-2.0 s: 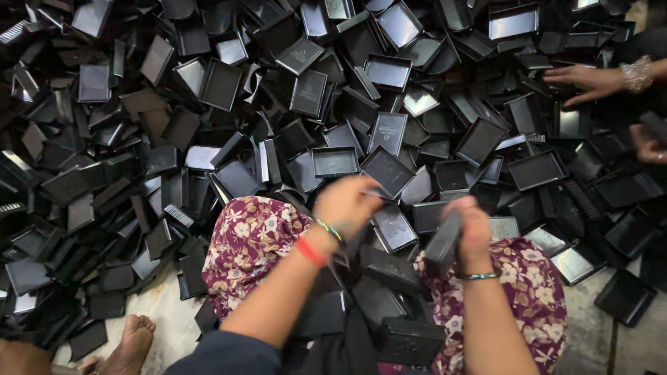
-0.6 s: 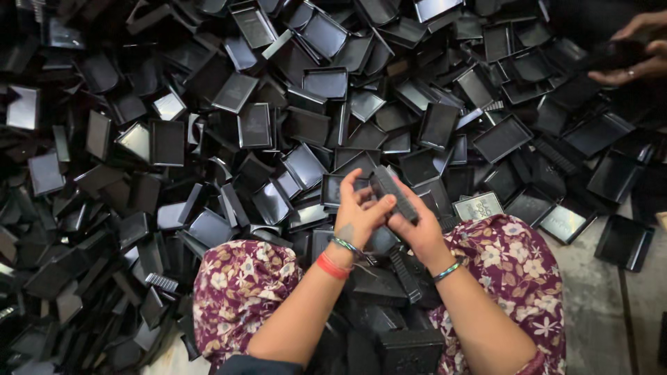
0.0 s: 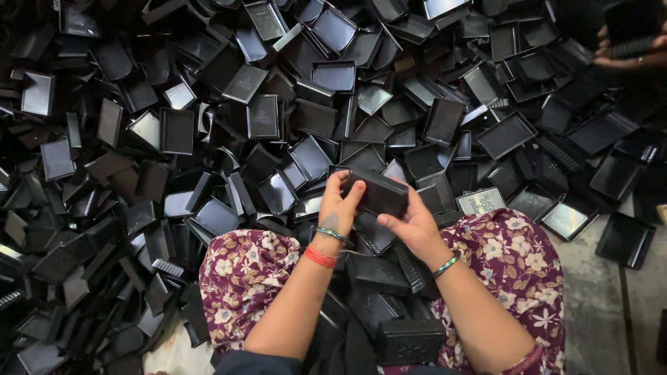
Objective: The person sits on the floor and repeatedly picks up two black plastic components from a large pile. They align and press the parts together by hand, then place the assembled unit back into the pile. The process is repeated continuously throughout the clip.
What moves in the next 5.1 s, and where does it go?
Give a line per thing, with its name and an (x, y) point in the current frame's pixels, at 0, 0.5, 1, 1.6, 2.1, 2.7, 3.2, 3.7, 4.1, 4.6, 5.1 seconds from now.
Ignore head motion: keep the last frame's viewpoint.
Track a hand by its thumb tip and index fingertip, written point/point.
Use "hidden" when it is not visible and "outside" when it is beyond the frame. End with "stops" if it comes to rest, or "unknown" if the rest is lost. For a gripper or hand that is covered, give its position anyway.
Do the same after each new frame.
black plastic inner tray: (377, 194) (376, 189) (395, 247) (403, 280) (403, 280) (403, 280) (403, 280) hidden hidden hidden hidden
black plastic case shell: (375, 191) (374, 187) (395, 247) (403, 280) (403, 280) (403, 280) (403, 280) hidden hidden hidden hidden
black plastic inner tray: (395, 172) (395, 172) (395, 172) (390, 178) (388, 194) (414, 197) (405, 186) (393, 202) (385, 211) stops
black plastic case shell: hidden hidden hidden hidden hidden (359, 155) (392, 189) (387, 197) (389, 202) (381, 205) (383, 212)
left hand: (363, 183)/(354, 172) (352, 186)/(349, 176) (367, 237)/(373, 230) (358, 195)/(354, 179) (374, 196)/(362, 197) (362, 164)/(354, 156) (400, 204)/(391, 179) (388, 193)/(375, 172) (380, 190)/(376, 174) (386, 192)/(366, 181) (371, 178)/(363, 186)
right hand: (382, 219)/(390, 182) (389, 209)/(393, 183) (440, 181)/(415, 178) (383, 209)/(390, 180) (386, 211)/(386, 176) (425, 181)/(417, 169) (404, 194)/(415, 164) (405, 193)/(396, 176) (405, 197)/(395, 178) (384, 228)/(384, 184) (384, 221)/(384, 225)

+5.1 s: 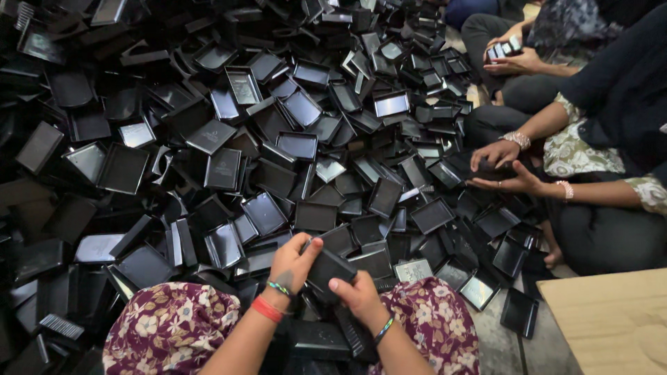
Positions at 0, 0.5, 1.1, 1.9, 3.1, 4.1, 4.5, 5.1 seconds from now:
black plastic inner tray: hidden (334, 243) (343, 258) (378, 250) (330, 199) (305, 184) (319, 188) hidden
black plastic case shell: hidden hidden hidden hidden (223, 151) (299, 185) (322, 188) hidden
left hand: (323, 240)/(313, 247) (321, 248)/(313, 231) (325, 242)/(322, 247) (256, 194)/(250, 191) (227, 160)/(201, 138) (298, 201)/(296, 163) (300, 188)/(301, 181) (273, 181)/(254, 152)
right hand: (329, 283)/(328, 288) (389, 247)/(374, 252) (353, 281)/(364, 231) (391, 247)/(380, 237) (331, 207)/(334, 192) (316, 209)/(316, 186) (326, 202)/(337, 185) (306, 212)/(304, 198)

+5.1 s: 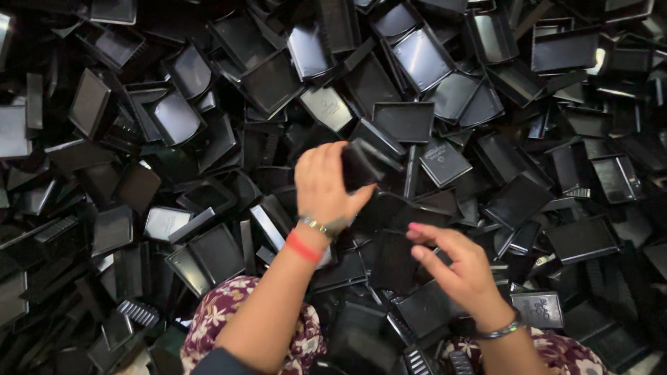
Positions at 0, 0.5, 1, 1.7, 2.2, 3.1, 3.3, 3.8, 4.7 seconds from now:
black plastic inner tray: (395, 260) (390, 261) (423, 215) (398, 240) (430, 263) outside outside outside outside
black plastic case shell: hidden hidden hidden (383, 185) (388, 229) outside outside outside outside
left hand: (367, 189)/(344, 148) (359, 187)/(325, 164) (336, 178)/(329, 182) (383, 196)/(383, 175) (369, 240)/(365, 202) outside outside outside outside
right hand: (414, 254)/(411, 228) (396, 255)/(396, 241) (445, 232)/(459, 188) (391, 259)/(411, 206) (430, 280)/(424, 236) outside outside outside outside

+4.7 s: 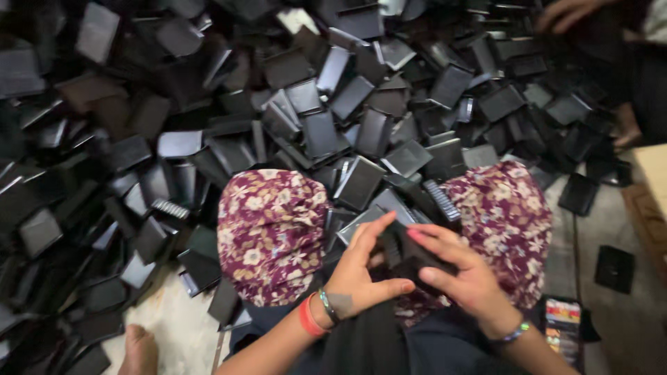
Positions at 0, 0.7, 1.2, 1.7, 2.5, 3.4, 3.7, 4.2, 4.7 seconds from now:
black plastic inner tray: (411, 253) (409, 263) (394, 232) (380, 228) stops
black plastic case shell: (400, 253) (409, 260) (394, 232) (380, 228) stops
black plastic inner tray: hidden hidden hidden (222, 205) (222, 205) (251, 165) (277, 185) (408, 234) (404, 233)
black plastic case shell: hidden hidden hidden hidden hidden (224, 147) (224, 147) (224, 147) (220, 132)
left hand: (409, 288)/(393, 213) (372, 267)/(369, 247) (330, 231)/(301, 200) (329, 226)/(306, 197) (328, 226)/(311, 201) (278, 168)/(257, 153) (297, 189)/(292, 190) (399, 243)/(403, 235) (238, 120)/(218, 121)
right hand: (426, 275)/(415, 238) (420, 269)/(419, 236) (403, 270)/(389, 217) (395, 262)/(378, 221) (393, 264)/(378, 223) (392, 259)/(377, 221) (396, 259)/(378, 223) (403, 265)/(421, 196) (410, 255)/(405, 214)

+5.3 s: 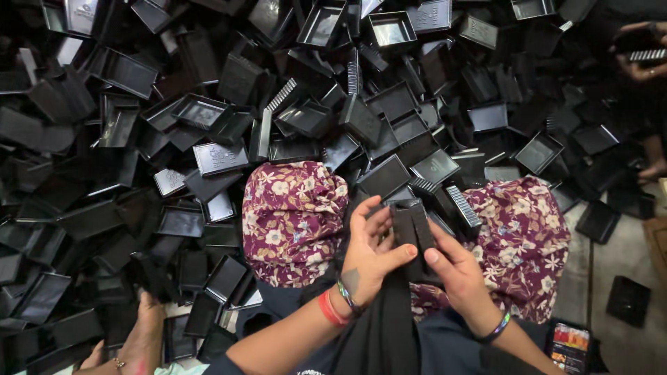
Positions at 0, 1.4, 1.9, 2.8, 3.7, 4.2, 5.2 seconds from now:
black plastic inner tray: (419, 237) (412, 259) (412, 259) (412, 259) hidden hidden hidden
black plastic case shell: (405, 235) (412, 259) (412, 259) (412, 259) hidden hidden hidden
black plastic inner tray: hidden (464, 229) (459, 227) (453, 227) (460, 168) (463, 143) (466, 151)
left hand: (413, 252)/(381, 199) (392, 182)/(385, 171) (393, 195)/(386, 178) (350, 167)/(344, 158) (351, 191)/(347, 178) (311, 89)/(304, 74) (361, 69)/(369, 50)
right hand: (426, 253)/(423, 218) (470, 243)/(451, 224) (483, 234)/(456, 216) (465, 237)/(448, 217) (387, 175)/(407, 124) (491, 134)/(464, 111) (482, 139)/(460, 136)

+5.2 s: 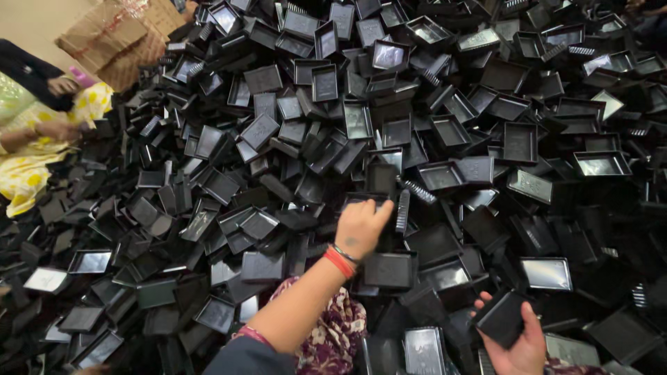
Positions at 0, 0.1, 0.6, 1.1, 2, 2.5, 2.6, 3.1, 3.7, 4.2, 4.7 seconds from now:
black plastic inner tray: (504, 319) (501, 318) (489, 320) (477, 316) outside hidden hidden hidden hidden hidden hidden
black plastic case shell: (363, 204) (369, 220) (441, 301) (457, 315) outside hidden hidden hidden hidden hidden hidden
black plastic inner tray: hidden hidden hidden hidden hidden (468, 333) (497, 330) (478, 317) (502, 324) (444, 366) outside
black plastic case shell: hidden hidden hidden hidden hidden (351, 217) (349, 196) (425, 291) (459, 312) (432, 365) outside
left hand: (379, 218)/(388, 202) (387, 233)/(397, 215) (438, 288)/(431, 264) (472, 328)/(455, 279) (399, 280)/(397, 263) (427, 282)/(430, 278) (377, 231)/(375, 212) (414, 297)/(416, 258) (463, 351)/(455, 284) outside/(434, 328) (367, 296)/(357, 265)
right hand: (529, 307)/(503, 294) (529, 304)/(498, 292) (509, 321)/(485, 288) (487, 331)/(480, 293) (553, 339)/(498, 315) (466, 335)/(467, 293) (519, 322)/(494, 285) (504, 331)/(480, 292) (508, 342)/(490, 291) outside/(448, 352) outside/(423, 365)

